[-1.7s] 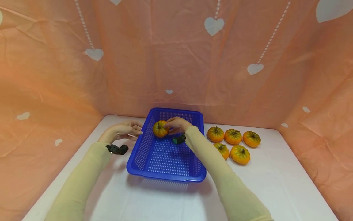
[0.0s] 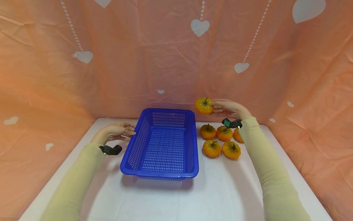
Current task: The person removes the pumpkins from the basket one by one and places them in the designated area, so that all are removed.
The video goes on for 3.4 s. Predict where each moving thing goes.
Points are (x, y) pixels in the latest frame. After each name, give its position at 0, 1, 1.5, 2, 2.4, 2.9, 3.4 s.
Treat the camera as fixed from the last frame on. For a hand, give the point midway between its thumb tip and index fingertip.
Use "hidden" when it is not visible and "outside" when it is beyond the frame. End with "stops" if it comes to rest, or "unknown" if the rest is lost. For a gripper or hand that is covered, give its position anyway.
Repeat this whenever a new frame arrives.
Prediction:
small orange pumpkin: (204, 106) (236, 120) (249, 135) (252, 146) (250, 149) (249, 151) (247, 150)
right hand: (210, 103) (243, 117) (256, 133) (258, 144) (255, 147) stops

